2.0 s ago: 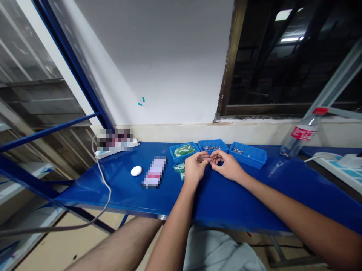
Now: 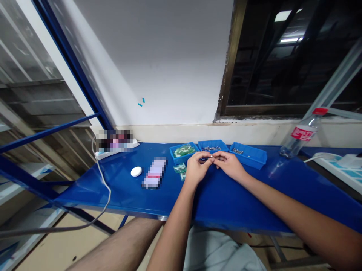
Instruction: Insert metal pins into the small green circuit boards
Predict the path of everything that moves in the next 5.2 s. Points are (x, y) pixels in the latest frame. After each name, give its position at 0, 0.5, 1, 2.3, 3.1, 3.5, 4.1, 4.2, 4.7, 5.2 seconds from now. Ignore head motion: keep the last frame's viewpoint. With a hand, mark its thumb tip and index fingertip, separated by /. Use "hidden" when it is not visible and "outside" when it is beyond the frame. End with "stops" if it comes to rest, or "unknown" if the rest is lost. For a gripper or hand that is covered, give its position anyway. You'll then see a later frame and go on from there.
small green circuit board: (211, 158) (208, 157) (201, 156) (207, 157) (210, 158) (208, 159) (209, 159) (210, 158) (208, 159) hidden
left hand: (213, 159)/(213, 157) (209, 156)/(210, 156) (203, 155)/(205, 155) (207, 161)/(210, 155) (211, 160)/(213, 159) (207, 164)/(209, 154) (208, 160)/(211, 160) (210, 160)/(212, 161) (206, 163)/(207, 156) (210, 159)/(210, 161)

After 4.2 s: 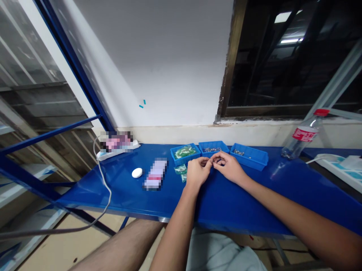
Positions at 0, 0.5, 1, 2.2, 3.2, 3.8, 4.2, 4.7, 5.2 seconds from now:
right hand: (213, 163)/(211, 160) (211, 161)/(211, 160) (213, 165)/(210, 162) (235, 150)/(235, 151) (219, 163)/(213, 164) (217, 162)/(213, 162) (212, 158)/(212, 154) (211, 162)/(210, 158) (214, 162)/(211, 160)

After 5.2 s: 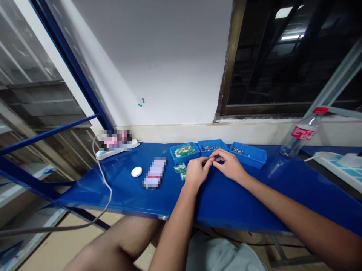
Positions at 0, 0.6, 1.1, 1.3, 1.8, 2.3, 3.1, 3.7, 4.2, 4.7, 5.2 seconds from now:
small green circuit board: (208, 157) (209, 157) (208, 158) (208, 158) (210, 157) (210, 158) (222, 148) hidden hidden hidden hidden
left hand: (212, 159)/(214, 160) (207, 162)/(212, 156) (210, 159)/(211, 158) (206, 160)/(209, 157) (207, 160)/(209, 156) (207, 161)/(208, 157) (206, 164)/(210, 161) (207, 165)/(211, 162) (205, 162)/(208, 160) stops
right hand: (213, 161)/(210, 159) (211, 161)/(210, 157) (212, 161)/(208, 159) (211, 159)/(209, 157) (211, 159)/(212, 154) (212, 159)/(212, 154) (222, 149)/(222, 145) (232, 147)/(229, 144) (213, 166)/(208, 161) (210, 167)/(205, 168) (215, 163)/(207, 163)

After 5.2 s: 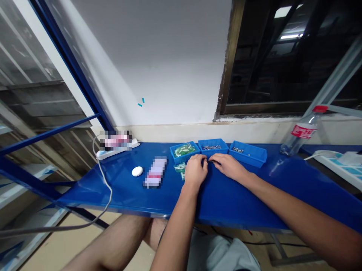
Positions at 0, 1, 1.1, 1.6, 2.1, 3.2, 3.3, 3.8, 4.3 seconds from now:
small green circuit board: hidden (207, 157) (207, 157) (207, 157) (209, 156) (211, 157) (208, 156) (196, 152) (207, 157)
left hand: (205, 161)/(208, 159) (207, 158)/(205, 157) (209, 160)/(205, 158) (207, 157)/(204, 150) (209, 156)/(210, 156) (214, 159)/(213, 155) (211, 157)/(209, 150) (196, 150)/(197, 147) (207, 160)/(209, 153)
right hand: (215, 163)/(207, 162) (211, 157)/(209, 151) (210, 158)/(208, 156) (209, 160)/(207, 161) (209, 159)/(207, 162) (211, 159)/(208, 158) (211, 156)/(209, 157) (215, 159)/(211, 159) (211, 158)/(209, 157)

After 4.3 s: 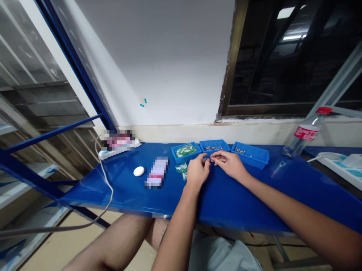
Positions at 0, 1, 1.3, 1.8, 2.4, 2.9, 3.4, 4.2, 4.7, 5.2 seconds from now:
thin metal pin: (212, 157) (212, 159) (213, 158) (214, 157) (218, 148) (226, 142) (219, 149) hidden hidden hidden
left hand: (209, 161)/(210, 154) (212, 157)/(212, 157) (210, 155)/(206, 158) (214, 158)/(215, 156) (206, 161)/(209, 156) (201, 162)/(203, 159) (201, 162)/(205, 159) (205, 167)/(213, 163) (212, 160)/(214, 157) (207, 162)/(212, 159)
right hand: (213, 159)/(211, 157) (211, 161)/(206, 162) (209, 163)/(205, 162) (212, 159)/(208, 158) (219, 150)/(217, 151) (224, 146)/(221, 149) (218, 148)/(218, 155) (217, 161)/(210, 159) (213, 160)/(210, 155) (212, 159)/(212, 156)

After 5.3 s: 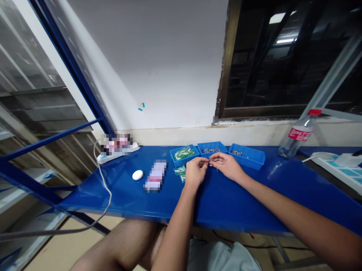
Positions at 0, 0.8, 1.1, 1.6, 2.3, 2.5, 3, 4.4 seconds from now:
left hand: (206, 165)/(210, 162) (209, 161)/(208, 158) (209, 161)/(207, 157) (212, 161)/(213, 163) (208, 162)/(210, 160) (211, 161)/(212, 163) (208, 162)/(211, 160) (203, 157)/(205, 157)
right hand: (210, 163)/(210, 159) (211, 162)/(210, 159) (211, 162)/(209, 161) (212, 162)/(210, 159) (210, 163)/(210, 160) (212, 162)/(211, 160) (211, 160)/(211, 159) (209, 173)/(203, 172)

